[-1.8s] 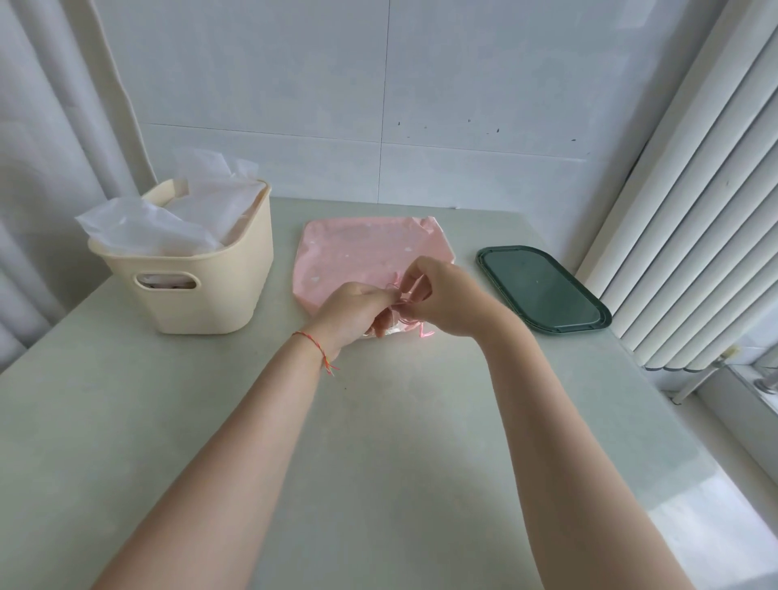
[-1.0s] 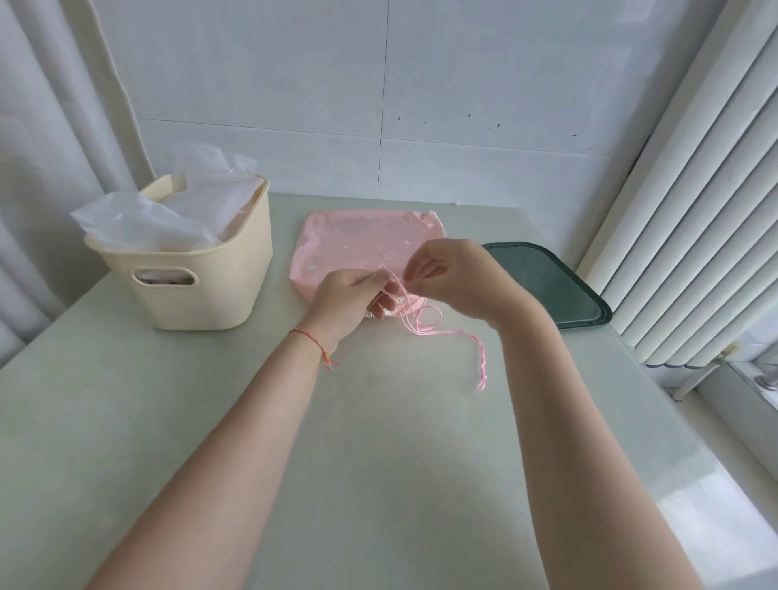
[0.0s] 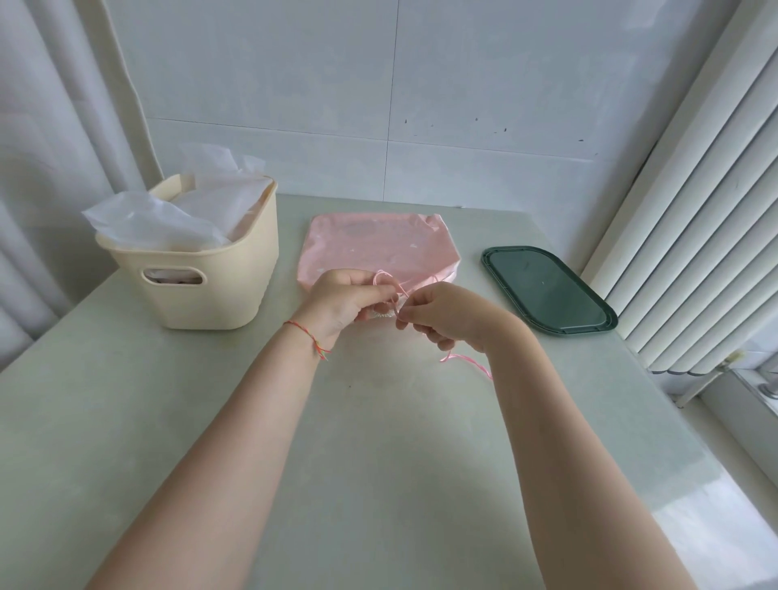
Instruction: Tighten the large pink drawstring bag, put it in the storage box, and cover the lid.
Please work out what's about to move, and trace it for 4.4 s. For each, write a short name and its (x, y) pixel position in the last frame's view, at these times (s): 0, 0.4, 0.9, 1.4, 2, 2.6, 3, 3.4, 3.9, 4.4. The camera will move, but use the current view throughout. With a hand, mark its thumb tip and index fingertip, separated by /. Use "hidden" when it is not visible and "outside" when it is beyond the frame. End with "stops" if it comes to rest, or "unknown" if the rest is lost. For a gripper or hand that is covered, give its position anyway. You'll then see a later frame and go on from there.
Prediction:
left hand: (392, 291)/(397, 292) (395, 305)/(397, 290) (388, 289)/(392, 283) (392, 296)/(393, 288) (374, 289)/(379, 290) (321, 252)/(344, 261) (373, 298)/(370, 339) (353, 314)/(346, 331) (380, 324)/(371, 340) (373, 311)/(370, 329)
right hand: (406, 315)/(402, 331) (399, 305)/(390, 295) (403, 304)/(402, 321) (395, 301)/(396, 300) (487, 239)/(467, 251) (425, 307)/(419, 327) (426, 314)/(436, 326) (423, 315)/(432, 324) (421, 327)/(426, 338) (428, 308)/(425, 316)

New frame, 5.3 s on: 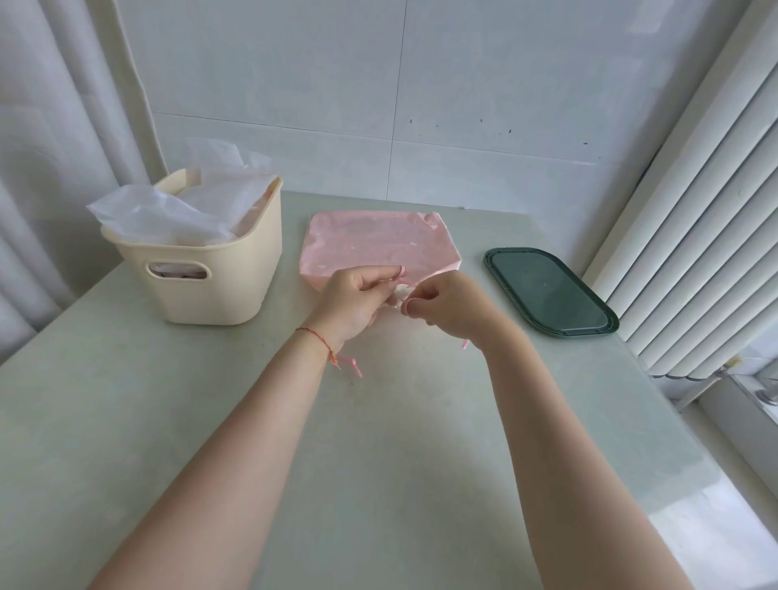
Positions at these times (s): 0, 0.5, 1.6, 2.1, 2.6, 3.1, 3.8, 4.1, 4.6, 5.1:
left hand: (388, 281)/(399, 269) (420, 326)/(404, 330) (379, 275)/(380, 271) (386, 274)/(379, 271) (386, 267)/(385, 278) (398, 270)/(393, 282) (391, 281)/(371, 282) (388, 285)/(377, 275) (404, 288)/(392, 288) (390, 292)/(385, 282)
right hand: (408, 307)/(409, 313) (409, 279)/(402, 288) (403, 288)/(405, 275) (398, 292)/(401, 284) (413, 284)/(401, 280) (404, 295)/(405, 283) (393, 297)/(400, 290) (402, 286)/(398, 282) (403, 279)/(392, 279) (403, 281)/(399, 283)

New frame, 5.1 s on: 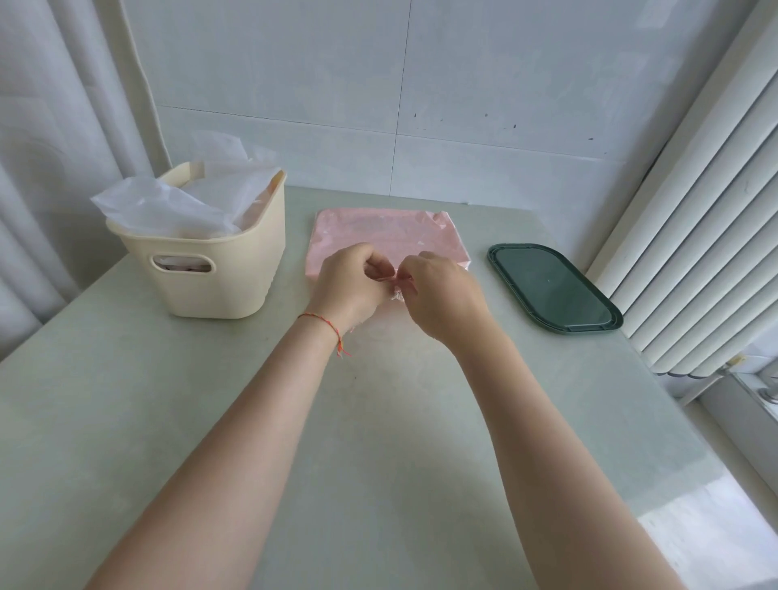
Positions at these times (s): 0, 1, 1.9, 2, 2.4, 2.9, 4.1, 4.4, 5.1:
pink drawstring bag: (388, 248) (393, 249) (397, 247) (399, 247) (398, 251) (384, 313) (382, 313) (394, 308) (384, 313)
left hand: (394, 287)/(389, 276) (407, 287)/(403, 285) (363, 282)/(335, 297) (362, 285)/(332, 306) (382, 298)/(394, 258) (353, 294)/(345, 304) (374, 322)/(388, 300) (385, 300)/(389, 326) (373, 291)/(373, 280)
right hand: (407, 275)/(403, 278) (410, 283)/(411, 293) (448, 276)/(452, 284) (449, 277)/(453, 285) (431, 276)/(425, 278) (444, 305)/(463, 324) (392, 387)/(388, 307) (421, 325)/(402, 316) (390, 282)/(386, 281)

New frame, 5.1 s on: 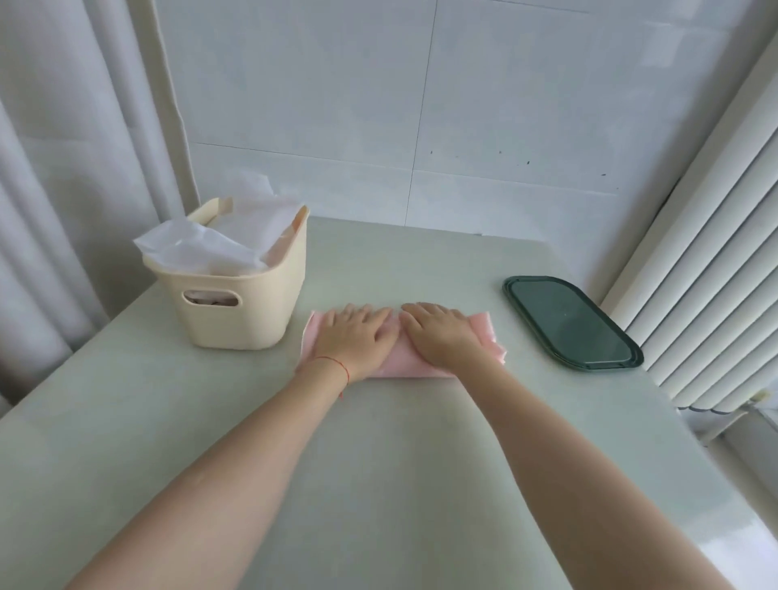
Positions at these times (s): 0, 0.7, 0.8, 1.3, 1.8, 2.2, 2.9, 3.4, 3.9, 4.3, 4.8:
pink drawstring bag: (401, 344) (400, 345) (401, 346) (413, 370) (461, 249) (494, 184) (396, 189) (388, 185) (404, 132) (391, 157) (382, 205)
cream plastic storage box: (235, 283) (235, 283) (235, 283) (235, 283) (270, 293) (375, 331) (360, 327) stops
left hand: (391, 323)/(390, 311) (393, 327)/(388, 305) (393, 327)/(389, 306) (326, 280)/(325, 235) (331, 282)/(354, 277) (418, 232)/(411, 246) (368, 172)/(371, 156) (344, 176)/(346, 173) (370, 175)/(372, 196) (364, 249)/(368, 226) (342, 136)/(355, 158)
right hand: (407, 314)/(403, 312) (414, 319)/(412, 307) (413, 321)/(411, 313) (404, 349)/(431, 341) (486, 226)/(493, 199) (526, 195)/(530, 166) (429, 186)/(420, 167) (432, 182)/(430, 185) (426, 205)/(415, 191) (417, 156)/(421, 177) (415, 210)/(409, 201)

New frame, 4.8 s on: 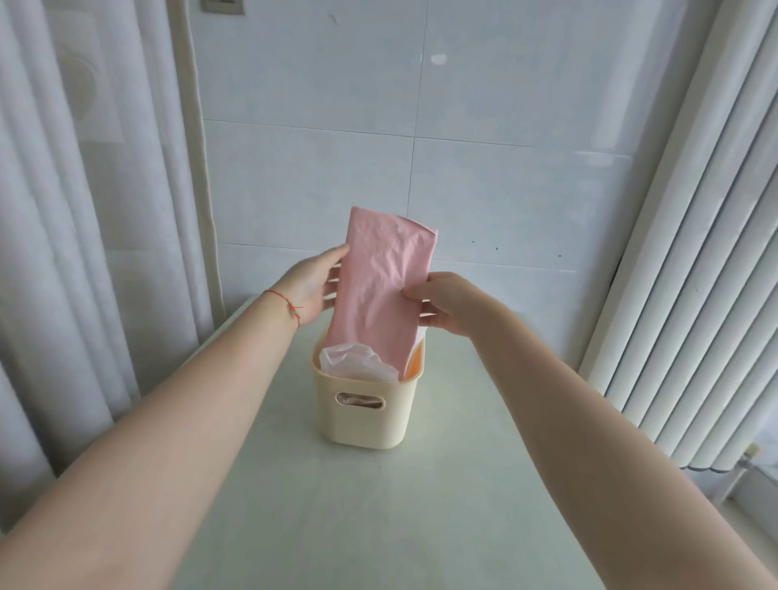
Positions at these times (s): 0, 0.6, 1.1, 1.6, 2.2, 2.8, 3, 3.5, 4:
pink drawstring bag: (381, 293) (377, 295) (380, 310) (378, 320) (385, 343) (363, 342) (365, 345) (376, 347) (377, 361)
left hand: (351, 248)/(360, 261) (351, 239)/(350, 245) (346, 245)/(340, 239) (372, 279)/(372, 264) (369, 342)/(392, 330) (340, 364)/(357, 338) (342, 371)/(356, 344) (360, 360)/(371, 344) (378, 394)/(374, 356)
right hand: (405, 296)/(401, 289) (411, 229)/(417, 246) (417, 252)/(402, 246) (404, 266)/(406, 275) (379, 319)/(384, 315) (384, 367)/(377, 349) (391, 371)/(377, 351) (385, 380)/(389, 373) (387, 369)/(396, 349)

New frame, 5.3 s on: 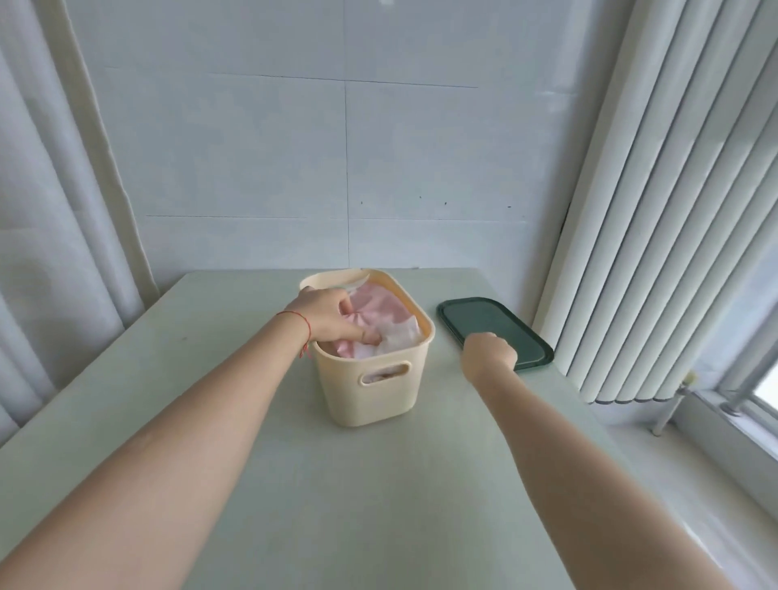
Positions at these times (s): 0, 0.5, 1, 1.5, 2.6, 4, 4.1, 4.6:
pink drawstring bag: (374, 310) (370, 310) (360, 313) (356, 341) hidden hidden hidden hidden
cream plastic storage box: (371, 355) (371, 355) (371, 355) (371, 355) (359, 361) (324, 363) stops
dark green lid: (494, 331) (465, 309) (378, 261) (347, 304) (347, 320) (315, 317) stops
left hand: (381, 342)/(351, 321) (371, 341)/(351, 313) (362, 319)/(349, 305) (330, 324)/(317, 315) (299, 320)/(290, 312) (351, 295)/(331, 277) stops
right hand: (482, 369)/(478, 360) (457, 305)/(455, 295) (431, 276)/(423, 270) (420, 310)/(406, 304) (417, 317)/(400, 298) (402, 301)/(415, 324) (399, 295)/(412, 322) (378, 292)/(370, 275)

